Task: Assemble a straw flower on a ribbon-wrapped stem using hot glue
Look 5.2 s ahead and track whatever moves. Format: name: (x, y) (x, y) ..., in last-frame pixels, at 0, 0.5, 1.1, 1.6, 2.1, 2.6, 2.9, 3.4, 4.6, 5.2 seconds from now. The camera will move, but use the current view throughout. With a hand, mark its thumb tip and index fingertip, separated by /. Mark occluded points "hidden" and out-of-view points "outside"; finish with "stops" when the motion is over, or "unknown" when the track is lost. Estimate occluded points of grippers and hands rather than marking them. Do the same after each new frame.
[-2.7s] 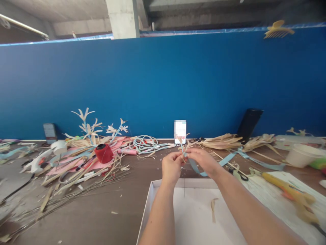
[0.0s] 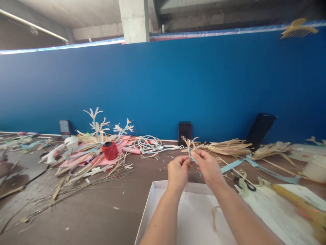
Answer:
straw flower on wire stem: (190, 152) (174, 150) (175, 149) (176, 148) (184, 152) (187, 155) (186, 155) (185, 153) (187, 147) (188, 147)
light blue ribbon: (231, 165) (234, 164) (203, 165) (212, 170) (235, 162) (236, 163) (237, 163) (235, 165) (235, 163) (233, 165)
left hand: (190, 159)/(192, 158) (176, 153)/(177, 152) (175, 152)/(175, 151) (178, 153)/(179, 151) (185, 154)/(186, 153) (188, 156)/(188, 155) (187, 155)/(187, 154) (185, 156)/(187, 154) stops
right hand: (193, 152)/(191, 155) (195, 145)/(192, 144) (193, 142)/(189, 143) (200, 136)/(198, 137) (190, 155)/(185, 151) (191, 155)/(189, 156) (190, 156)/(188, 158) (190, 156)/(187, 157) (189, 152)/(186, 154) (186, 149)/(185, 154)

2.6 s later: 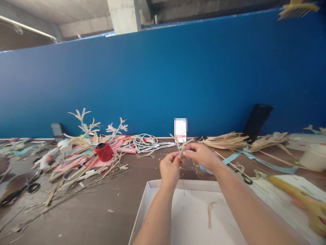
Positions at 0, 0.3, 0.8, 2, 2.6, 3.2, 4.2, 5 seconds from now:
straw flower on wire stem: (181, 152) (180, 152) (179, 150) (181, 144) (182, 144) (183, 143) (181, 147) (179, 147)
left hand: (182, 153)/(183, 152) (181, 153)/(182, 152) (179, 154)/(181, 151) (179, 155)/(182, 150) (179, 155)/(181, 151) (175, 152)/(176, 147) (182, 157)/(183, 159) (179, 156)/(180, 159)
right hand: (185, 152)/(183, 153) (184, 154)/(182, 156) (184, 153)/(181, 155) (183, 150)/(180, 152) (179, 147)/(179, 151) (182, 146)/(182, 152) (182, 151)/(183, 158) (180, 150)/(181, 157)

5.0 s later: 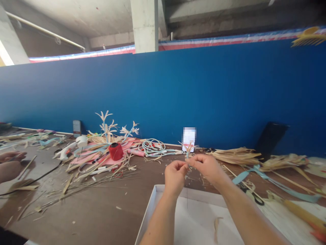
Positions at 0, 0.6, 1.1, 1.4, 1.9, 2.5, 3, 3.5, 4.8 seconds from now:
straw flower on wire stem: (188, 155) (186, 156) (190, 156) (194, 155) (195, 158) (197, 161) stops
left hand: (188, 164)/(188, 167) (182, 165)/(185, 165) (187, 164)/(189, 163) (189, 162)/(192, 160) (194, 165)/(196, 166) (198, 169)/(198, 172) (196, 167)/(196, 171) (198, 169)/(199, 170) (196, 167)/(196, 169)
right hand: (189, 158)/(190, 165) (185, 159)/(186, 163) (190, 158)/(189, 161) (195, 158)/(193, 159) (197, 161)/(195, 166) (200, 165)/(197, 169) (198, 165)/(196, 166) (201, 163)/(198, 167) (200, 164)/(196, 164)

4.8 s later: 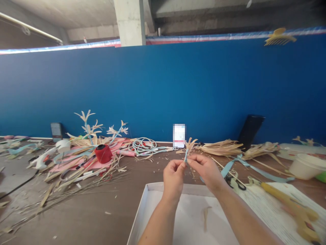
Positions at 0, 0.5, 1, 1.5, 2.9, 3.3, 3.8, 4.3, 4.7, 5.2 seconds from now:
left hand: (185, 162)/(185, 164) (185, 163)/(186, 164) (184, 163)/(185, 165) (182, 165)/(184, 166) (192, 166)/(193, 166) (189, 166)/(189, 168) (186, 166)/(188, 169) (184, 165)/(187, 167) stops
right hand: (189, 159)/(185, 159) (188, 161)/(186, 160) (189, 162)/(186, 162) (186, 163)/(185, 163) (192, 159)/(192, 167) (191, 160)/(189, 165) (189, 161)/(188, 163) (190, 163)/(187, 162) (188, 163)/(185, 162) (185, 159)/(185, 163)

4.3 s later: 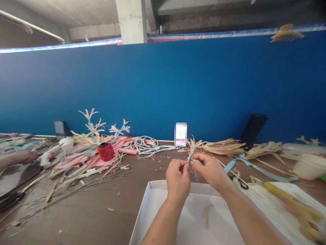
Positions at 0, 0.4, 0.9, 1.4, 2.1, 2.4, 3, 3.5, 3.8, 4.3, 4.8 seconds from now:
straw flower on wire stem: (190, 155) (189, 154) (189, 152) (194, 157) (188, 164) (187, 163) (187, 164) (186, 159) (193, 150) (194, 127) (184, 141)
light blue ribbon: (230, 166) (229, 166) (227, 166) (231, 164) (229, 168) (230, 167) (230, 167) (235, 168) (243, 169) (250, 162) (231, 161)
left hand: (186, 164)/(189, 166) (185, 163)/(188, 165) (185, 164)/(188, 166) (185, 158)/(189, 158) (189, 166)/(188, 171) (189, 166)/(187, 171) (189, 164)/(183, 170) (188, 160)/(186, 165) (181, 151)/(183, 151) (180, 136)/(184, 136) (179, 141)/(184, 142)
right hand: (192, 161)/(189, 160) (191, 161)/(187, 160) (187, 158)/(187, 162) (193, 163)/(196, 169) (191, 173)/(194, 176) (191, 172)/(195, 175) (191, 169)/(196, 174) (190, 166)/(192, 170) (195, 156)/(195, 160) (195, 133)/(193, 136) (187, 144)/(186, 148)

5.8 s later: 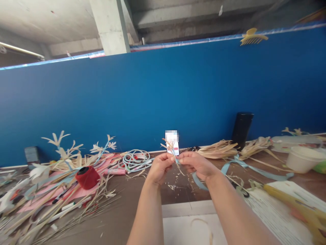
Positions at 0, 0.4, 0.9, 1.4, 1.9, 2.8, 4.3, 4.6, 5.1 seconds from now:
straw flower on wire stem: (174, 154) (175, 155) (175, 153) (174, 153) (174, 153) (172, 149) (174, 145) stops
left hand: (175, 158)/(174, 162) (177, 159)/(174, 162) (176, 156)/(175, 159) (174, 157)/(174, 159) (175, 155)/(175, 156) (172, 154)/(173, 154) (173, 151)/(175, 152) (170, 152)/(174, 153) (171, 154)/(174, 154)
right hand: (179, 161)/(181, 162) (179, 161)/(181, 164) (178, 159)/(181, 160) (178, 160)/(178, 160) (177, 158)/(175, 158) (175, 158)/(175, 159) (173, 155)/(173, 154) (174, 154)/(172, 154) (174, 160)/(173, 151)

